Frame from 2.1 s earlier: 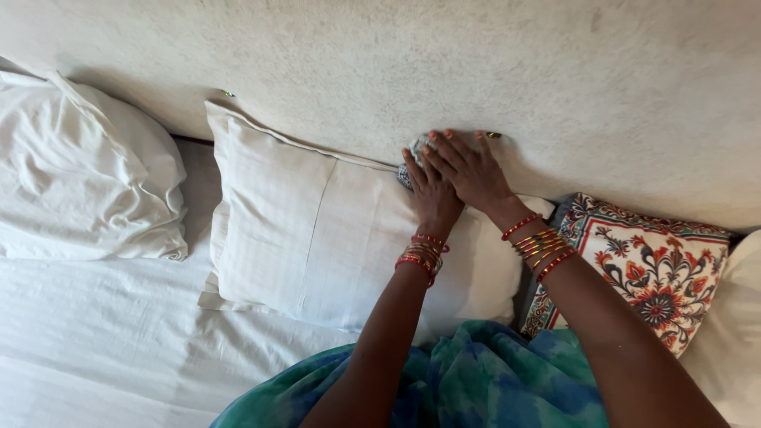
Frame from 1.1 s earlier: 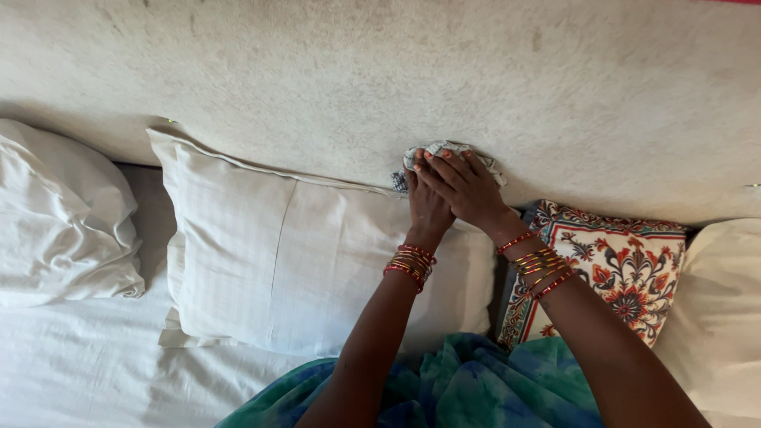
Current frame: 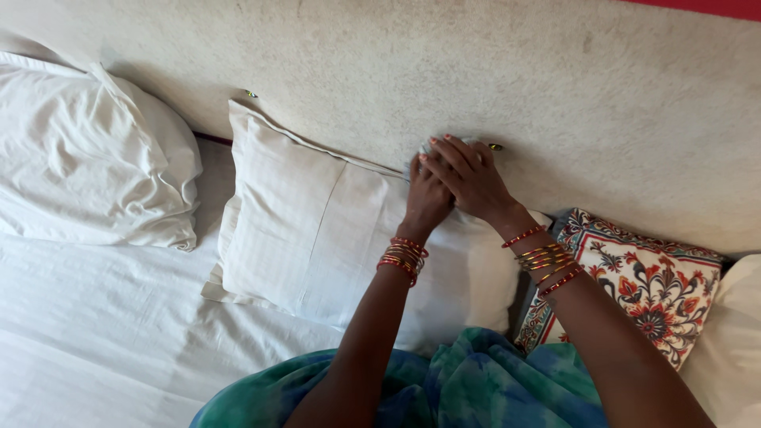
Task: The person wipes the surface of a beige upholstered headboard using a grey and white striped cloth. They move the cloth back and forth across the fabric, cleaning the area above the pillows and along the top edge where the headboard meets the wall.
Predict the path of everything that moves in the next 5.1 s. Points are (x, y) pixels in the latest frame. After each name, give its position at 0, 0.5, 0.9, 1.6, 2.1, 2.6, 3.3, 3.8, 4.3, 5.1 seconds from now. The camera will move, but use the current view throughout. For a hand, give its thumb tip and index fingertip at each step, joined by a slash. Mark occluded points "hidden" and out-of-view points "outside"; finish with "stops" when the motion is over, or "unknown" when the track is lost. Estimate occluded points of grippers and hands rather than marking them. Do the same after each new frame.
grey and white striped cloth: (449, 152) (403, 80) (423, 140) (409, 176) (395, 194) (406, 161) (416, 142) (441, 53) (429, 62) (427, 69)
white pillow with flat border: (357, 244) (357, 244) (357, 244) (357, 244) (357, 244) (357, 244) (357, 244) (357, 244) (391, 263) (398, 255)
left hand: (458, 184)/(459, 158) (419, 108)/(400, 92) (428, 148)/(408, 130) (405, 194)/(399, 171) (391, 215)/(377, 188) (383, 191)/(373, 176) (381, 162)/(376, 141) (296, 162)/(258, 158) (297, 199)/(284, 223) (411, 135)/(381, 105)
right hand: (444, 173)/(424, 156) (435, 144)/(419, 114) (444, 177)/(435, 160) (416, 217)/(411, 193) (406, 231)/(386, 214) (375, 191)/(356, 186) (408, 132)/(408, 125) (448, 35)/(467, 26) (427, 40)/(446, 28) (441, 47)/(448, 34)

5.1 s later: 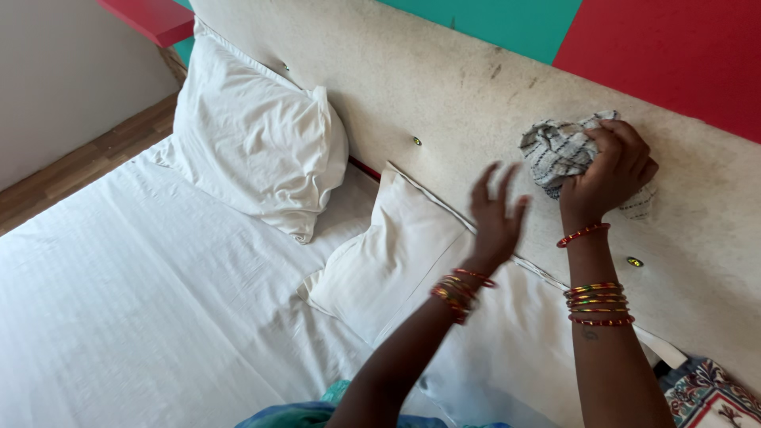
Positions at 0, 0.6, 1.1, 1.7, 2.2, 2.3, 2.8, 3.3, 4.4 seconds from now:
grey and white striped cloth: (564, 152) (610, 95) (527, 95) (535, 117) (473, 183) (472, 183) (484, 143) (485, 173) (541, 137)
left hand: (528, 201)/(513, 170) (580, 99)/(559, 66) (571, 138)/(554, 98) (545, 153)/(552, 133) (475, 207)/(485, 190) (473, 210)/(490, 189) (504, 174)/(510, 137) (506, 200)/(513, 180) (550, 170)/(574, 144)
right hand: (581, 141)/(591, 133) (667, 112)/(674, 72) (560, 117)/(555, 99) (563, 157)/(582, 120) (566, 131)/(547, 136) (560, 141)/(542, 144) (520, 177)/(514, 159) (525, 184)/(513, 161) (551, 161)/(566, 118)

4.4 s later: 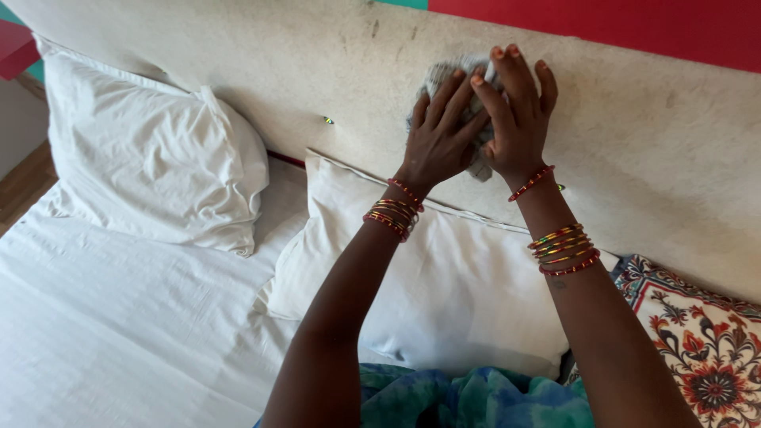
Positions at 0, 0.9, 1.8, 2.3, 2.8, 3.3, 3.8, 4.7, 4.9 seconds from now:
grey and white striped cloth: (458, 101) (454, 149) (432, 112) (468, 80) (440, 143) (430, 144) (397, 131) (451, 74) (426, 62)
left hand: (476, 131)/(492, 100) (462, 184)/(470, 153) (455, 144)/(464, 117) (486, 113)/(487, 91) (443, 162)/(442, 149) (428, 168)/(437, 150) (391, 148)/(420, 130) (429, 94)/(463, 57) (406, 83)/(435, 43)
right hand: (474, 127)/(478, 77) (441, 174)/(427, 161) (445, 152)/(434, 132) (456, 132)/(456, 103) (423, 176)/(410, 166) (431, 179)/(413, 167) (471, 149)/(444, 116) (507, 111)/(502, 55) (499, 117)/(492, 59)

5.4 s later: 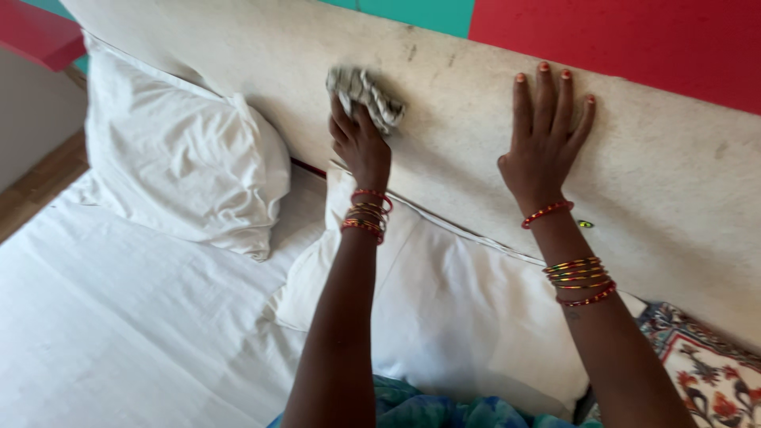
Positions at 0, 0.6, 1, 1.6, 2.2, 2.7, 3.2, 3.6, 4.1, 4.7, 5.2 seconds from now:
grey and white striped cloth: (366, 97) (398, 152) (359, 66) (498, 87) (411, 70) (445, 66) (557, 92) (419, 39) (338, 36) (419, 82) (445, 78)
left hand: (366, 129)/(358, 102) (424, 178)/(387, 148) (394, 106)/(346, 80) (491, 121)/(517, 87) (383, 111)/(404, 66) (436, 109)/(446, 53) (540, 109)/(581, 93) (406, 51)/(416, 31) (330, 69)/(337, 23) (419, 116)/(420, 81) (459, 129)/(443, 84)
right hand: (535, 134)/(524, 79) (545, 143)/(528, 86) (527, 141)/(514, 92) (503, 139)/(535, 105) (576, 156)/(557, 102) (640, 143)/(662, 85) (639, 144)/(650, 92) (578, 173)/(592, 122) (576, 174)/(591, 128) (513, 197)/(491, 168) (515, 167)/(504, 133)

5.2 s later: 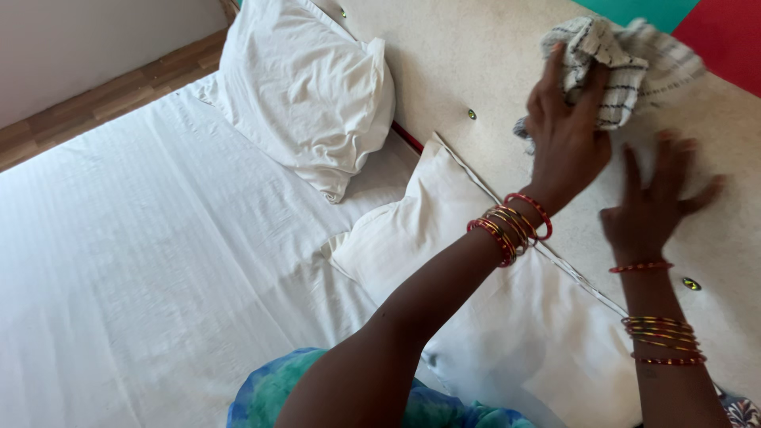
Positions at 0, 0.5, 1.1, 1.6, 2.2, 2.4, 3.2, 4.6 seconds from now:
grey and white striped cloth: (606, 74) (655, 121) (585, 128) (501, 156) (491, 157) (475, 119) (451, 119) (504, 210)
left hand: (594, 129)/(605, 77) (646, 158)/(654, 146) (582, 152)/(576, 132) (514, 185)/(507, 159) (498, 184)/(482, 155) (492, 144)/(465, 122) (480, 127)/(471, 125) (523, 236)/(534, 231)
right hand: (625, 191)/(629, 153) (640, 160)/(686, 132) (632, 170)/(643, 144) (637, 164)/(632, 128) (647, 182)/(634, 138) (639, 178)/(629, 137) (610, 177)/(623, 137) (595, 228)/(575, 197)

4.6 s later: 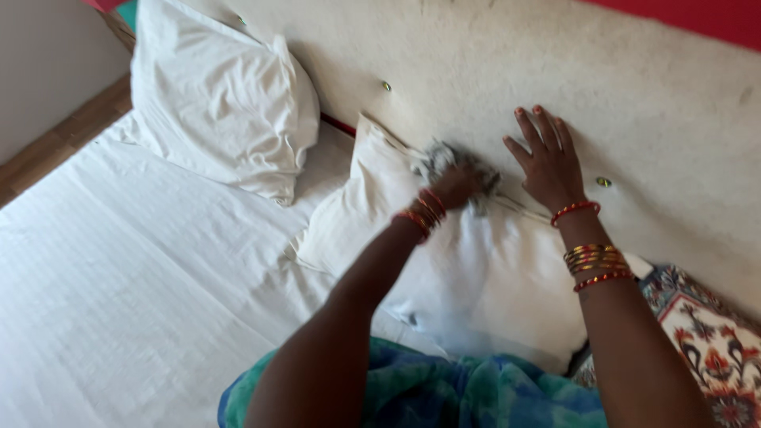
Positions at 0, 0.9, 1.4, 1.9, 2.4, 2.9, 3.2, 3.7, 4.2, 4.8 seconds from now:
grey and white striped cloth: (454, 169) (612, 42) (670, 45) (616, 43) (516, 12) (523, 13) outside (551, 11) (570, 21) (562, 48)
left hand: (478, 188)/(487, 181) (616, 90)/(616, 10) (614, 46)/(614, 12) (611, 59)/(605, 37) (528, 45)/(504, 12) (534, 39)/(494, 19) (570, 20)/outside (559, 23)/(552, 1) (572, 39)/(564, 8) (567, 68)/(557, 22)
right hand: (532, 161)/(508, 139) (599, 70)/(601, 18) (750, 32)/outside (663, 27)/(641, 3) (689, 74)/outside (687, 126)/(682, 44) (712, 163)/(691, 90) (694, 220)/(649, 163) (653, 235)/(647, 178) (700, 70)/outside

